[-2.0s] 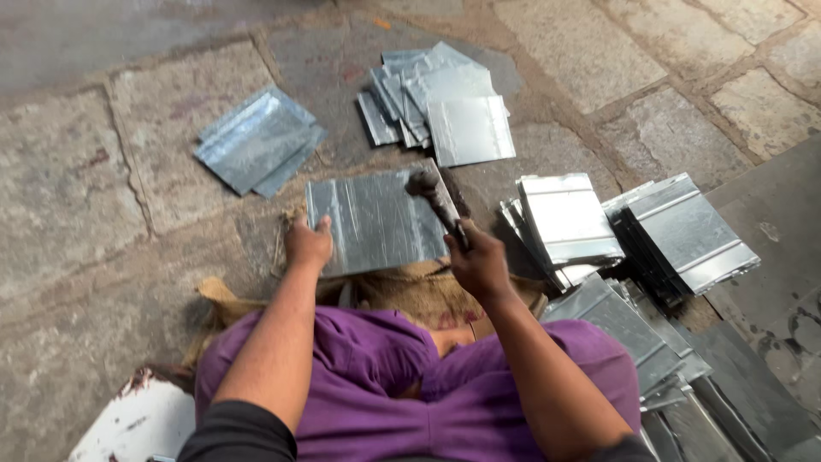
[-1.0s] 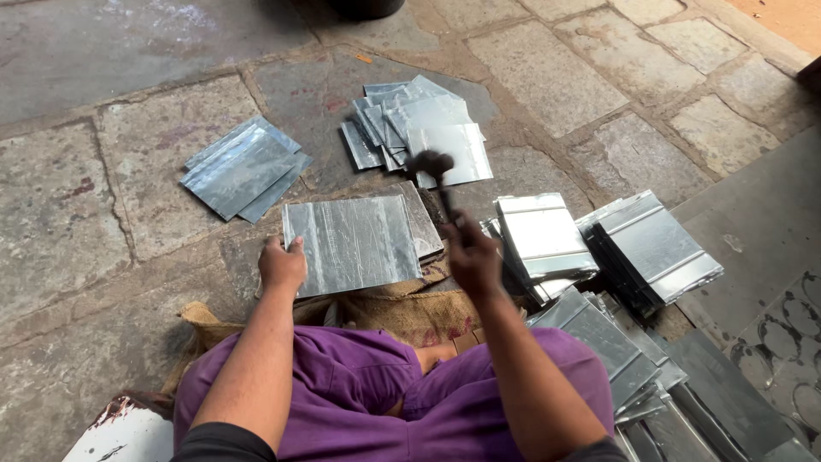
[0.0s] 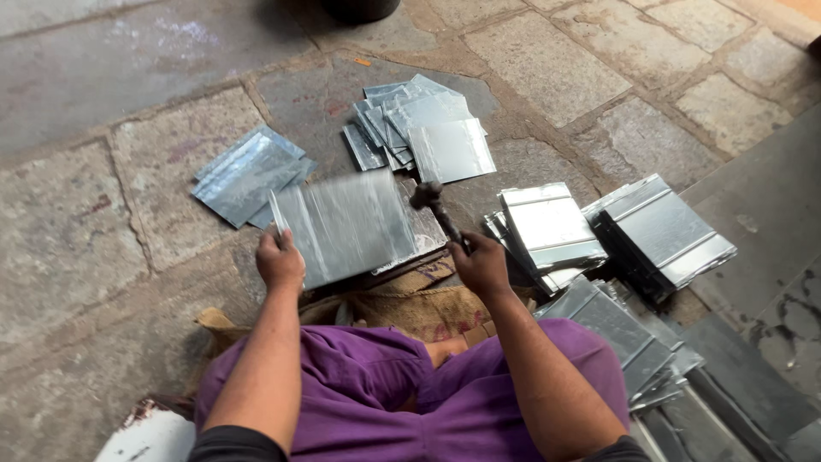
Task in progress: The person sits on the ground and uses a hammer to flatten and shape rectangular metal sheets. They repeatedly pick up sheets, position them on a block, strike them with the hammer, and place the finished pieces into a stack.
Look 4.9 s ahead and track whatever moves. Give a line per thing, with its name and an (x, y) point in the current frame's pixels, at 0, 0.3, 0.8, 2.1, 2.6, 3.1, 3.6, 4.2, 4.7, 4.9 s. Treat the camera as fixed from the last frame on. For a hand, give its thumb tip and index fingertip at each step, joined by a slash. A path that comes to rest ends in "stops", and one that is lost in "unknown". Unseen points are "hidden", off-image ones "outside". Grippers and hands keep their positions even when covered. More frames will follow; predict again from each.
ball-peen hammer: (444, 219) (500, 187) (500, 181) (519, 212) (449, 248) (431, 244) stops
flat streaked metal sheet: (344, 227) (378, 229) (389, 247) (349, 210) (325, 200) (439, 115) (444, 133) stops
left hand: (288, 228)/(284, 237) (323, 244)/(326, 237) (314, 258)/(351, 237) (307, 224)/(318, 245) (268, 221)/(276, 223) (373, 117)/(354, 123) (332, 241)/(329, 238) (350, 239)/(334, 229) (358, 238)/(342, 227) (356, 243)/(342, 234)
right hand: (451, 247)/(456, 240) (497, 214)/(501, 206) (495, 219)/(497, 209) (511, 219)/(504, 220) (445, 257)/(446, 259) (425, 266)/(435, 237) (415, 257)/(433, 229) (445, 236)/(457, 227) (576, 211)/(575, 212) (564, 240)/(570, 255)

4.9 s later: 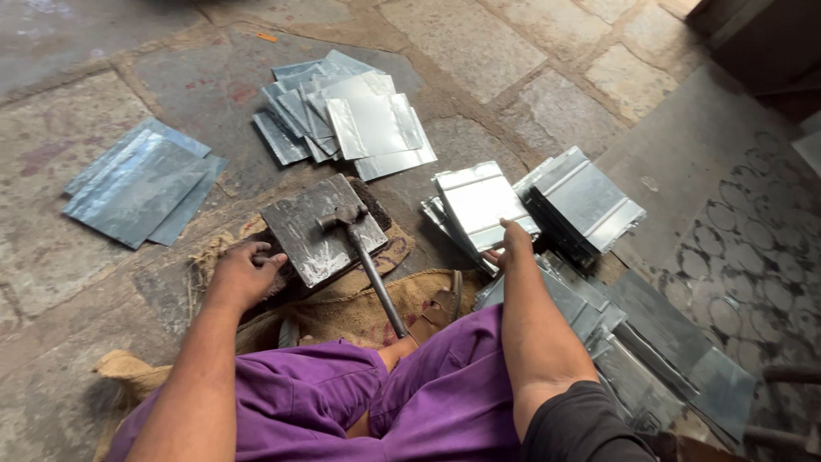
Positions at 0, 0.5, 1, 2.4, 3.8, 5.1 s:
ball-peen hammer: (362, 252) (362, 252) (362, 252) (362, 252) (362, 252) (380, 256)
metal sheet with two ridges: (485, 205) (494, 203) (503, 202) (440, 207) (426, 147) (250, 265)
left hand: (285, 258)/(266, 248) (290, 261)/(272, 254) (288, 267)/(270, 259) (294, 259)/(283, 248) (300, 255)/(290, 237) (169, 275)/(177, 277)
right hand: (502, 222)/(507, 235) (502, 217)/(500, 238) (506, 219)/(500, 217) (459, 211)/(462, 217) (447, 143)/(448, 140) (386, 270)/(394, 250)

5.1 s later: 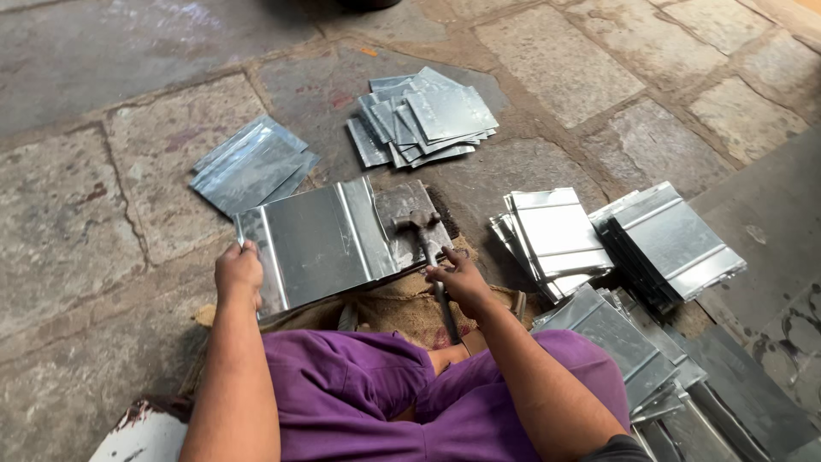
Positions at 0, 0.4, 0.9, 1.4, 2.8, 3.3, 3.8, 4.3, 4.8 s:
ball-peen hammer: (430, 257) (443, 258) (656, 222) (513, 135) (680, 163) (498, 175) (443, 234) (480, 233) (475, 233)
metal sheet with two ridges: (316, 244) (338, 250) (347, 243) (347, 238) (351, 244) (350, 241) stops
left hand: (251, 239)/(257, 243) (303, 238)/(287, 243) (315, 229)/(296, 234) (315, 228)/(294, 239) (314, 227)/(283, 230) (314, 228)/(292, 235) (308, 224)/(289, 232) (306, 228)/(286, 239) (306, 226)/(282, 237)
right hand: (433, 269)/(444, 253) (441, 269)/(443, 258) (522, 234)/(521, 222) (510, 195)/(517, 173) (583, 210)/(570, 208) (496, 218)/(494, 225) (443, 255)/(447, 247) (471, 256)/(474, 244) (476, 267)/(477, 245)

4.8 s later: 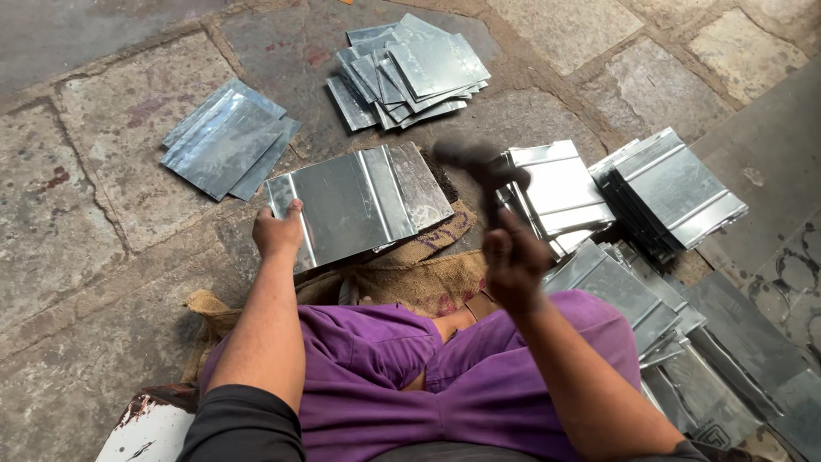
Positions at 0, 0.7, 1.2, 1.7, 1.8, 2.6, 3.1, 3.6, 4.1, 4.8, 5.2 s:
ball-peen hammer: (490, 200) (452, 218) (462, 197) (454, 186) (479, 163) (436, 186) (438, 183) (450, 188) (466, 183) (439, 185) (583, 167)
metal sheet with two ridges: (341, 208) (341, 204) (344, 206) (346, 213) (346, 211) (343, 214) (343, 214) (336, 212) (370, 204) (353, 201) (326, 188)
left hand: (299, 198)/(273, 211) (295, 196)/(280, 210) (298, 196)/(282, 209) (302, 198)/(278, 207) (303, 200)/(276, 209) (300, 202)/(280, 214) (289, 205)/(281, 218) (285, 209)/(283, 215) (297, 211)/(309, 205) (307, 202)/(285, 204) (294, 192)/(258, 195)
right hand: (490, 235)/(490, 211) (467, 238)/(464, 229) (475, 228)/(473, 214) (462, 216)/(466, 208) (473, 204)/(469, 192) (447, 205)/(446, 204) (447, 201)/(445, 204) (446, 205)/(451, 214) (462, 198)/(460, 207) (443, 214)/(448, 202) (522, 225)/(539, 195)

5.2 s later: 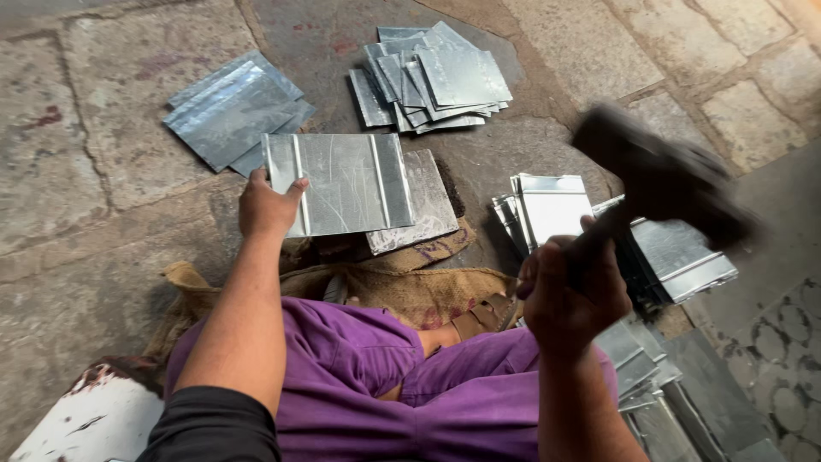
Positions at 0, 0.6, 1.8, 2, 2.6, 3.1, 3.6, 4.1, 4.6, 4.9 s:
ball-peen hammer: (622, 216) (493, 212) (454, 212) (524, 188) (502, 207) (532, 209) (532, 205) (536, 182) (531, 178) (450, 206)
right hand: (549, 262)/(571, 234) (477, 247)/(484, 230) (458, 240)/(463, 223) (498, 232)/(510, 211) (479, 230)/(491, 212) (500, 232)/(510, 212) (497, 232)/(505, 219) (503, 226)/(512, 206) (502, 228)/(510, 208) (448, 231)/(454, 216)

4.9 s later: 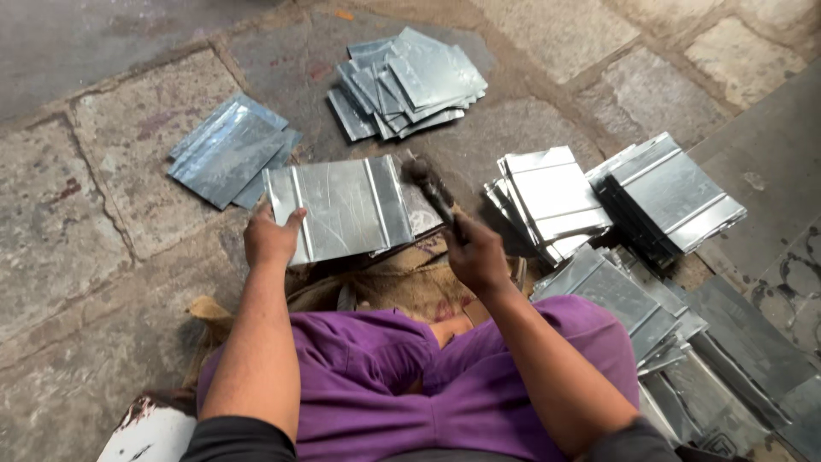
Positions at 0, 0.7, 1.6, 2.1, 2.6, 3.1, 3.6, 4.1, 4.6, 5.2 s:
ball-peen hammer: (439, 201) (484, 158) (454, 169) (445, 181) (443, 178) (449, 172) (441, 172) (444, 169) (443, 171) (465, 151)
left hand: (306, 207)/(275, 206) (309, 210)/(278, 209) (307, 208)/(283, 205) (309, 212)/(279, 208) (308, 211)/(279, 208) (313, 210)/(283, 204) (309, 210)/(280, 204) (310, 213)/(284, 208) (311, 214)/(284, 212) (312, 220)/(283, 222)
right hand: (442, 225)/(444, 210) (476, 210)/(482, 194) (460, 207)/(460, 198) (455, 213)/(456, 196) (455, 211)/(458, 194) (458, 205)/(459, 194) (455, 203)/(461, 189) (453, 201)/(452, 195) (451, 205)/(455, 199) (465, 202)/(464, 191)

